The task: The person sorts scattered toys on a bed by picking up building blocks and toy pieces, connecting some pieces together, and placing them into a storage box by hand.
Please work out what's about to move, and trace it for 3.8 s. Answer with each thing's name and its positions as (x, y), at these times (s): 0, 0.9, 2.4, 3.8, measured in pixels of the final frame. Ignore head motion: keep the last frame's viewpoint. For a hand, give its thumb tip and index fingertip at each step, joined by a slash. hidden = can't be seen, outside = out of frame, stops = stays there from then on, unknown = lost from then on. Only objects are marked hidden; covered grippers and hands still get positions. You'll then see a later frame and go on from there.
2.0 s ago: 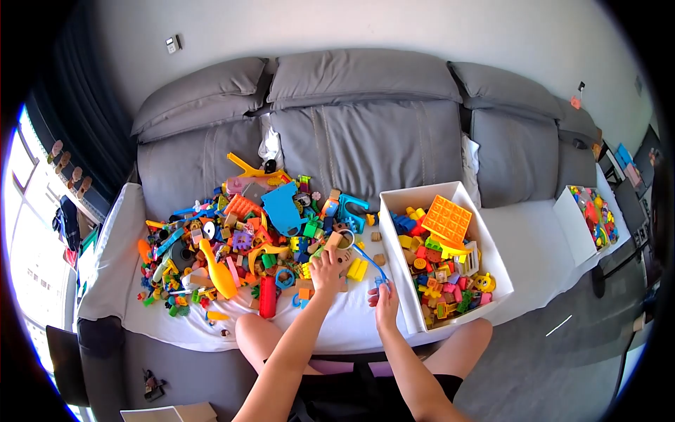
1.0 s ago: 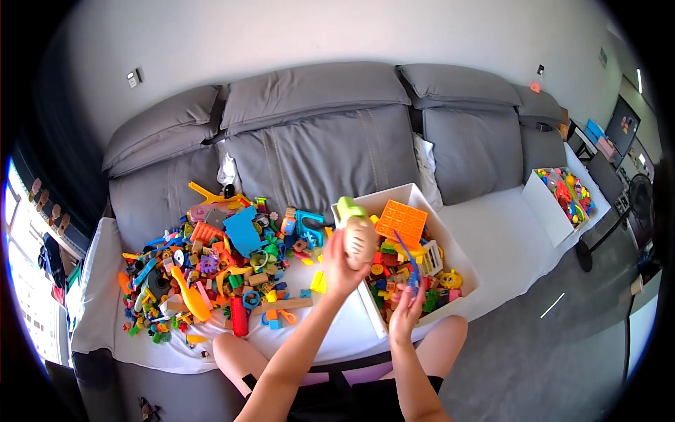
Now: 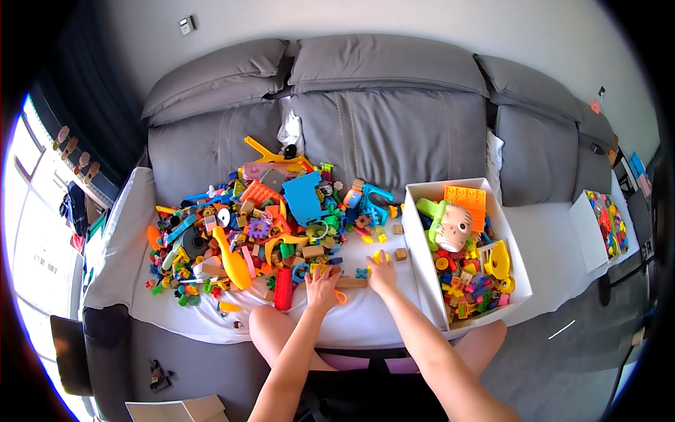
yellow ridged block: (380, 258) (469, 287) (476, 290) (476, 290)
long wooden plank: (348, 283) (453, 244) (468, 257) (468, 257)
long wooden plank: hidden hidden (331, 285) (353, 275)
blue toy scissors: hidden hidden (407, 263) (496, 278)
small orange toy piece: (340, 296) (340, 296) hidden (387, 288)
left hand: (338, 293)/(341, 273) (449, 270)/(441, 249) (379, 261)/(380, 251) (348, 286)/(347, 281)
right hand: (375, 275)/(367, 258) (457, 299)/(475, 277) (419, 295)/(422, 288) (379, 290)/(389, 281)

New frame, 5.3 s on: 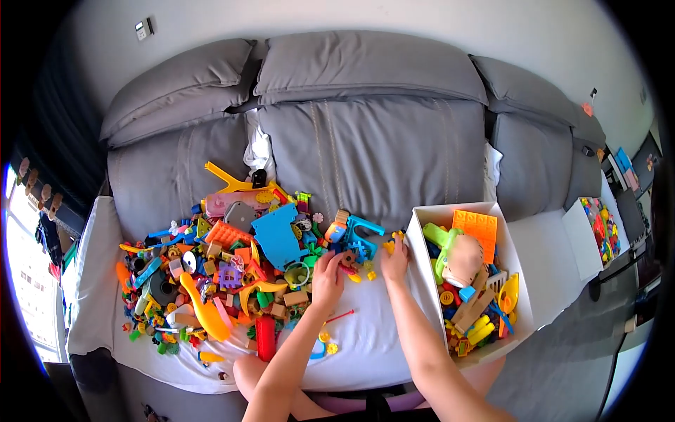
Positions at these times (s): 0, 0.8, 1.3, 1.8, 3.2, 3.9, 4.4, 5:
blue arched frame panel: (363, 236) (371, 284) (411, 327) (411, 327) (491, 292) stops
orange and blue toy figure: (337, 227) (355, 288) (369, 292) hidden hidden hidden hidden hidden
small yellow toy piece: hidden hidden hidden hidden (399, 348) (365, 332) (387, 346) hidden
left hand: (339, 270)/(341, 255) (352, 298)/(350, 285) (376, 301)/(371, 296) (425, 319)/(430, 310) (455, 316)/(451, 296) (361, 338)/(366, 319) (359, 321)/(351, 316) (418, 341)/(423, 331)
right hand: (383, 250)/(396, 235) (372, 305)/(368, 299) (413, 333)/(424, 320) (453, 347)/(458, 336) (482, 329)/(486, 317) (377, 336)/(378, 321) (391, 353)/(395, 347) (431, 363)/(439, 354)

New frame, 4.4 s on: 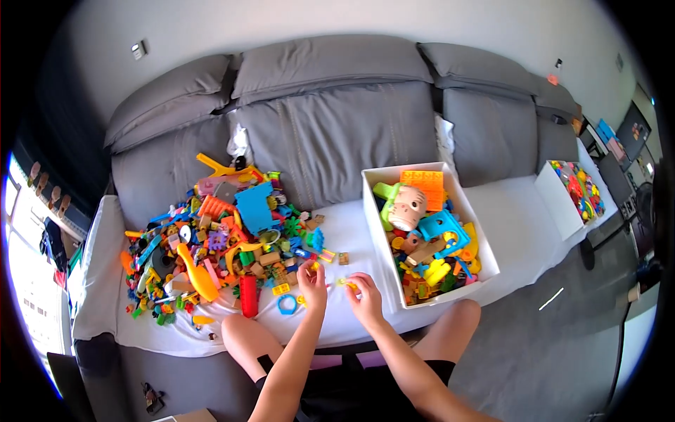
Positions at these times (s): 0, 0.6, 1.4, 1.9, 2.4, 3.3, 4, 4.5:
blue plastic ring: (287, 304) (287, 304) (287, 304) (287, 304) (287, 304) (293, 283) (430, 232) (430, 232)
thin red stick with yellow end: (318, 290) (318, 290) (314, 287) (324, 247) hidden hidden hidden hidden
small wooden cube: (344, 257) (344, 257) (339, 257) (363, 274) hidden hidden hidden hidden
dark blue block: (302, 254) (302, 254) (302, 254) (302, 254) (302, 254) (302, 254) (302, 254) (298, 277)
small wooden block: hidden hidden hidden hidden hidden hidden (290, 284) (313, 270)
left hand: (322, 267)/(314, 262) (368, 274)/(371, 264) (313, 294)/(310, 293) (333, 260)/(333, 262) (349, 278)/(349, 270) (293, 284)/(293, 283) (381, 240)/(388, 235) (295, 289)/(290, 274)
right hand: (347, 288)/(350, 282) (380, 292)/(384, 280) (335, 268)/(334, 262) (351, 287)/(352, 281) (362, 290)/(359, 279) (305, 285)/(313, 273) (414, 276)/(437, 258) (308, 283)/(300, 266)

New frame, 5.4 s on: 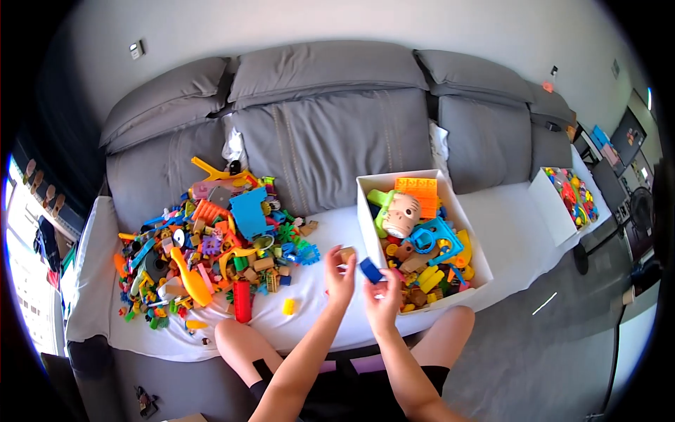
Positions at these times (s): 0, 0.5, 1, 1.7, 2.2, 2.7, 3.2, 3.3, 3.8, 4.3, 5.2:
small wooden block: (346, 254) (419, 252) (419, 252) (419, 252) hidden hidden hidden hidden hidden hidden hidden
blue waffle block: (307, 254) (307, 254) (306, 254) (337, 272) (401, 264) stops
curved green toy piece: hidden hidden hidden hidden hidden hidden (292, 222) (298, 230) (323, 259) (338, 273) hidden
left hand: (354, 258)/(340, 246) (318, 294)/(316, 283) (290, 289)/(286, 271) (319, 273)/(312, 264) (395, 242)/(399, 234) (290, 258)/(287, 245) (301, 258)/(292, 240) (304, 263)/(295, 245) (302, 293)/(296, 275) (287, 279)/(281, 271) (424, 256)/(428, 244)
right hand: (367, 282)/(381, 272) (342, 298)/(339, 287) (315, 264)/(315, 252) (342, 274)/(347, 264) (423, 277)/(440, 260) (306, 248)/(304, 234) (290, 232)/(295, 225) (295, 238)/(299, 232) (321, 265)/(330, 272) (333, 281)/(334, 285) (437, 269)/(442, 248)

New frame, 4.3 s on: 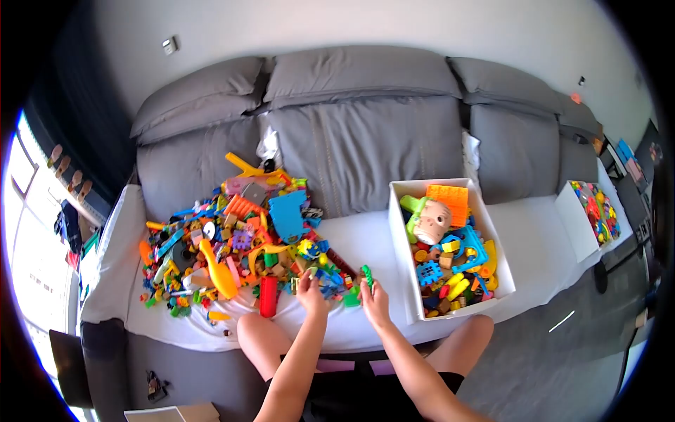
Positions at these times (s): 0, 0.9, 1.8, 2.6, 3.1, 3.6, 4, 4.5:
green square block: (351, 301) (351, 301) (351, 301) (363, 289) (452, 245) stops
light blue block: hidden hidden (341, 287) (318, 273) (443, 242) (424, 235) stops
blue gear-shaped piece: hidden (346, 291) (346, 291) (346, 291) (346, 291) (346, 291) (352, 300) (415, 273)
left hand: (316, 277)/(310, 269) (452, 263)/(456, 251) (409, 271)/(420, 259) (322, 279)/(315, 278) (419, 247)/(418, 238) (336, 301)/(329, 286) (335, 296)/(330, 288) (405, 248)/(400, 245)
right hand: (362, 282)/(362, 287) (463, 277)/(470, 257) (448, 272)/(451, 253) (355, 292)/(366, 284) (429, 276)/(457, 263) (351, 301)/(352, 282) (354, 300)/(359, 289) (413, 275)/(427, 261)

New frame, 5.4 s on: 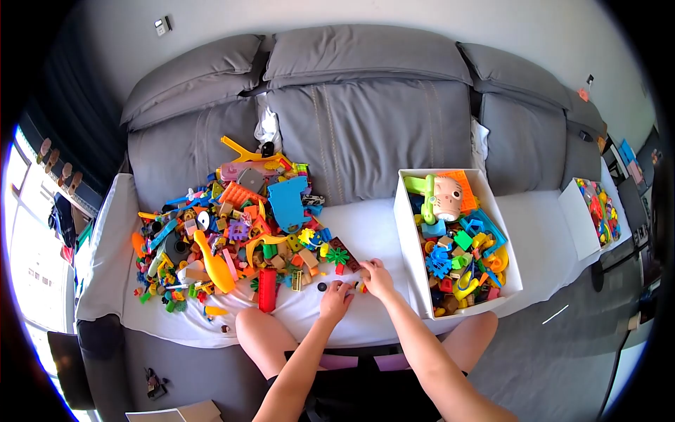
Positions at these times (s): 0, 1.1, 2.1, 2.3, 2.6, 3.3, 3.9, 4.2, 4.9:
small tan wooden cube: (366, 273) (361, 285) (435, 271) hidden hidden hidden hidden hidden hidden
green palm leaf piece: (337, 255) (337, 255) (337, 255) (337, 255) (337, 255) (352, 273) (372, 284) (394, 280) (506, 263)
blue and yellow waffle blocks: (310, 237) (310, 237) (310, 237) (310, 237) (310, 237) (343, 246) (352, 249) stops
left hand: (352, 297)/(351, 288) (338, 291)/(336, 283) (416, 241)/(413, 235) (442, 249)/(437, 230) (342, 281)/(335, 268) (346, 281)/(339, 258) (339, 270)/(327, 262) (354, 255)/(346, 254) (342, 272)/(339, 257)
right hand: (365, 278)/(362, 263) (364, 299)/(367, 281) (426, 279)/(444, 264) (436, 285)/(462, 269) (360, 281)/(366, 260) (352, 279)/(353, 259) (375, 278)/(372, 285) (405, 278)/(398, 278) (358, 274)/(359, 253)

